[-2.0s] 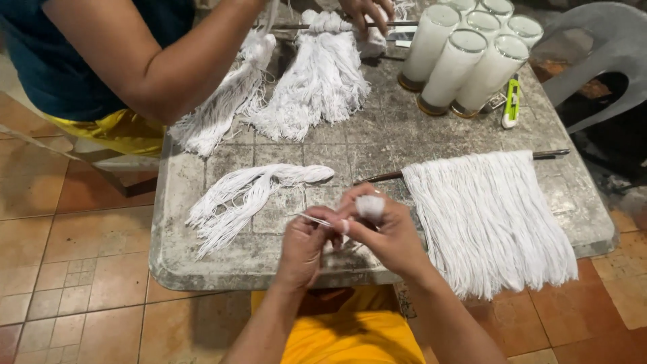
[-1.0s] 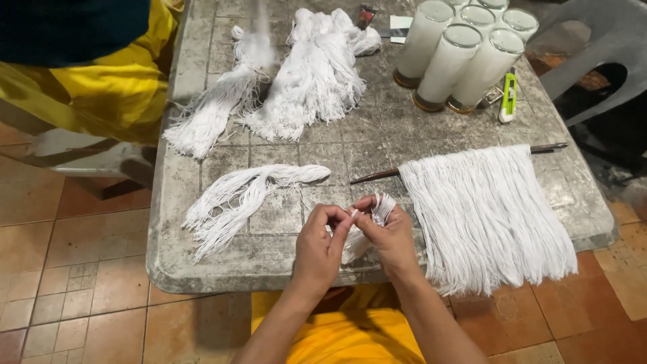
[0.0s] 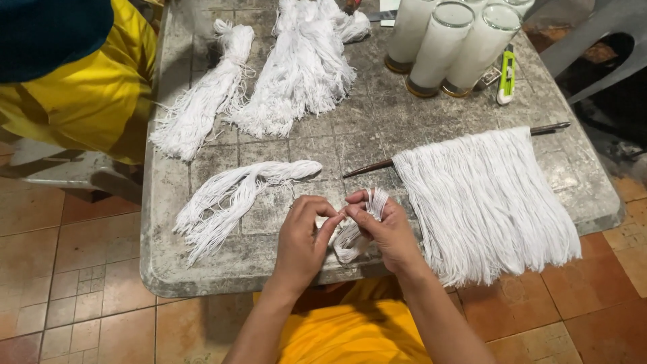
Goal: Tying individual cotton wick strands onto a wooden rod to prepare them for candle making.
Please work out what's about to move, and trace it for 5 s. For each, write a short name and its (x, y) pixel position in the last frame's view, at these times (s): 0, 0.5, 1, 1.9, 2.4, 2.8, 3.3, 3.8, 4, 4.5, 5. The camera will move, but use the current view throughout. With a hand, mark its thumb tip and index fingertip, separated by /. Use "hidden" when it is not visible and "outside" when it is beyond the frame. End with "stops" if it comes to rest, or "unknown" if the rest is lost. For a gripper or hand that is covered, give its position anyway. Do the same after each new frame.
small looped bunch of white wick strands: (360, 224) (352, 231) (354, 233) (365, 217) (359, 229) (358, 233) (377, 223) (387, 220) (438, 233) hidden hidden
left hand: (339, 214)/(336, 217) (330, 212)/(322, 206) (317, 210)/(317, 203) (335, 224)/(324, 210) (353, 224)/(341, 208) (348, 223)/(334, 213) (361, 231)/(357, 232) (350, 233)/(362, 245) (305, 205)/(312, 215) (302, 190)/(304, 175) (295, 191)/(295, 169)
right hand: (346, 212)/(349, 200) (345, 216)/(343, 222) (345, 220)/(347, 225) (342, 211)/(347, 210) (362, 221)/(366, 228) (357, 233)/(371, 241) (390, 195)/(362, 191) (449, 187)/(416, 172) (473, 181)/(449, 169) (393, 165)/(389, 162) (383, 194)/(390, 200)

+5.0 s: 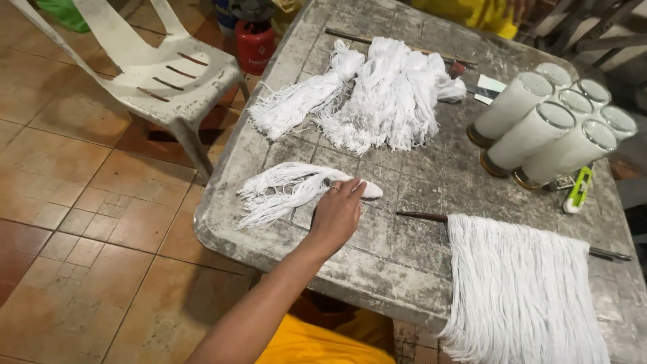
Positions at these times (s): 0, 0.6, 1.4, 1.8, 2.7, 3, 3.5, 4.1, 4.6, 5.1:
small looped bunch of white wick strands: hidden (445, 276) (436, 269) (436, 270) (410, 320) (433, 271) (459, 284) (471, 278) (433, 263) (414, 257)
single white cotton wick strand: hidden hidden hidden hidden hidden (417, 235) (404, 254) (417, 252) (358, 245) (390, 246)
left hand: (356, 204)/(364, 186) (354, 195)/(366, 179) (355, 198)/(363, 194) (356, 200)/(363, 197) (373, 207)/(386, 200) (374, 232)/(390, 223) (375, 213)/(376, 207) (340, 224)/(346, 223) (341, 238)/(349, 233) (389, 246)/(388, 241)
right hand: (446, 240)/(452, 248) (385, 198)/(389, 195) (377, 198)/(380, 189) (375, 207)/(381, 204) (412, 270)/(425, 273) (466, 241)/(478, 239) (441, 258)/(454, 250) (493, 252)/(497, 248) (370, 236)/(369, 240) (387, 250)/(393, 250)

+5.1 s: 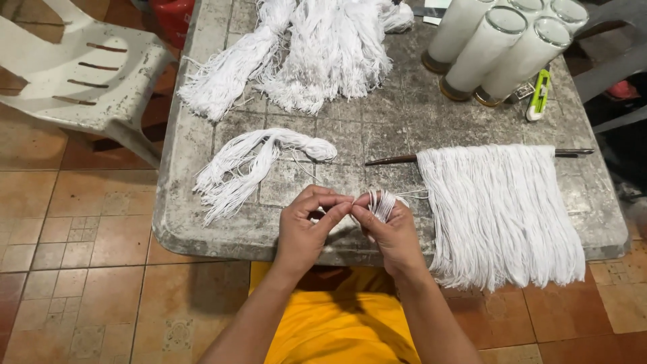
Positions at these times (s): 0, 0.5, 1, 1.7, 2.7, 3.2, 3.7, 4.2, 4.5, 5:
small looped bunch of white wick strands: (380, 207) (381, 207) (414, 219) (385, 199) (390, 232) (389, 229) (386, 229) (391, 232) (381, 231) (384, 232)
single white cotton wick strand: (353, 203) (350, 210) (375, 184) (349, 198) (374, 207) (373, 212) (368, 210) (361, 210) (371, 211) (361, 209)
left hand: (349, 204)/(348, 198) (349, 209)/(351, 204) (318, 197)/(329, 206) (341, 212)/(337, 215) (384, 224)/(375, 216) (364, 204)/(374, 202) (355, 201)/(361, 204) (361, 202)/(361, 207) (369, 204)/(365, 208) (355, 196)/(354, 201)
right hand: (351, 208)/(358, 205) (353, 212)/(365, 208) (424, 172)/(443, 177) (356, 202)/(362, 191) (369, 203)/(376, 198) (378, 208)/(379, 212) (381, 208)/(374, 215) (431, 188)/(416, 209) (380, 210)/(360, 209) (375, 224)/(369, 218)

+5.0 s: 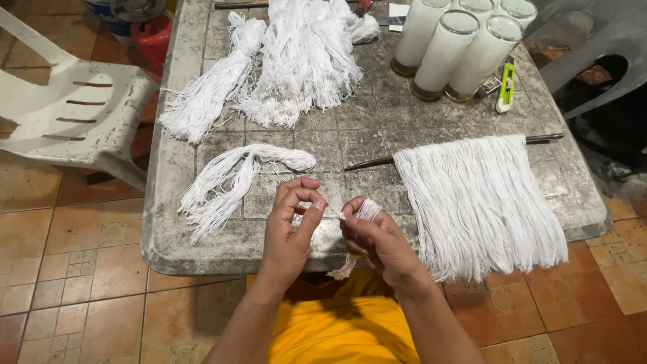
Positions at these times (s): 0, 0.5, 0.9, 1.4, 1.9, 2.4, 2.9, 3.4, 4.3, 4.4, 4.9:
small looped bunch of white wick strands: (360, 233) (364, 232) (358, 231) (370, 229) (358, 228) (354, 234) (351, 231) (360, 226) (336, 212) (345, 215) (339, 207)
single white cotton wick strand: (334, 212) (331, 213) (337, 215) (343, 220) (343, 201) (354, 204) (349, 203) (352, 204) hidden hidden hidden
left hand: (323, 201)/(324, 205) (319, 203)/(323, 211) (333, 216)/(333, 222) (336, 228)/(335, 234) (343, 214)/(344, 210) (351, 214)/(353, 216) (353, 221)/(352, 221) (332, 224)/(336, 220) (315, 214)/(312, 240) (309, 209)/(309, 222) (288, 176)/(297, 161)
right hand: (350, 226)/(345, 221) (344, 215)/(342, 219) (331, 226)/(337, 222) (344, 214)/(349, 207) (376, 191)/(344, 185) (371, 197)/(339, 184) (365, 191)/(334, 181) (382, 180)/(358, 169) (399, 181)/(397, 197) (406, 171)/(410, 190) (343, 160)/(329, 175)

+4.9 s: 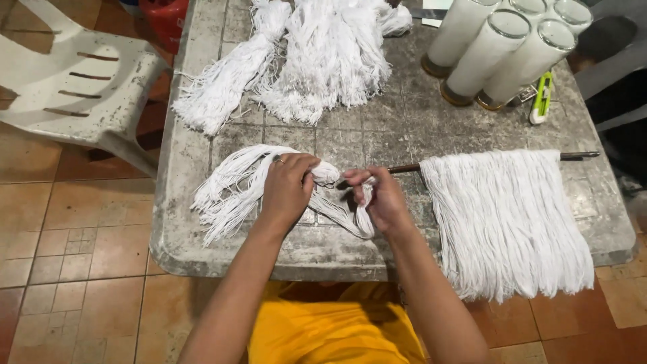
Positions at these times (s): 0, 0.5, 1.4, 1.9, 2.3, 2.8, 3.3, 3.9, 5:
small looped bunch of white wick strands: (364, 217) (351, 220) (414, 248) (403, 233) (405, 237) (404, 238) (417, 224) (390, 212) (393, 248)
single white cotton wick strand: hidden hidden (392, 198) (335, 220) (311, 228) (302, 228) (359, 208) (350, 221) (350, 261)
left hand: (309, 178)/(319, 163) (311, 176)/(317, 171) (353, 216)/(373, 197) (297, 223)/(298, 218) (301, 242)/(297, 239) (297, 235)/(291, 233) (328, 232)/(344, 239) (346, 231)/(344, 227) (370, 226)/(382, 221)
right hand: (371, 167)/(356, 183) (328, 190)/(333, 188) (414, 188)/(424, 186) (375, 219)/(378, 210) (315, 230)/(314, 222) (308, 237)/(307, 225) (382, 197)/(388, 194) (356, 238)/(356, 229) (375, 228)/(378, 221)

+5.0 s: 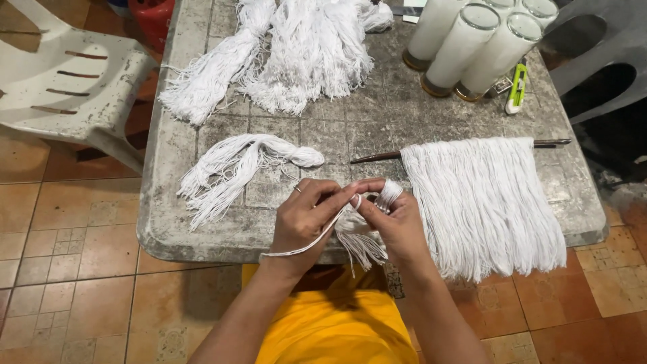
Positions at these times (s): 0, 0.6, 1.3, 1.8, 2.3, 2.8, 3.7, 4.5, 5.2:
single white cotton wick strand: (326, 231) (356, 201) (351, 198) (359, 197) (358, 198) (347, 201) (354, 199) hidden hidden
left hand: (344, 197)/(354, 192) (361, 209)/(353, 201) (346, 198)/(345, 197) (355, 207)/(360, 200) (350, 200)/(353, 202) (334, 192)/(338, 196) (349, 201)/(343, 199) (382, 226)/(370, 218) (370, 235)/(377, 239)
right hand: (348, 199)/(352, 194) (353, 198)/(358, 192) (353, 210)/(357, 204) (366, 213)/(369, 213) (366, 199)/(357, 208) (360, 208)/(353, 207) (357, 208)/(355, 208) (402, 191)/(365, 169) (378, 216)/(359, 221)

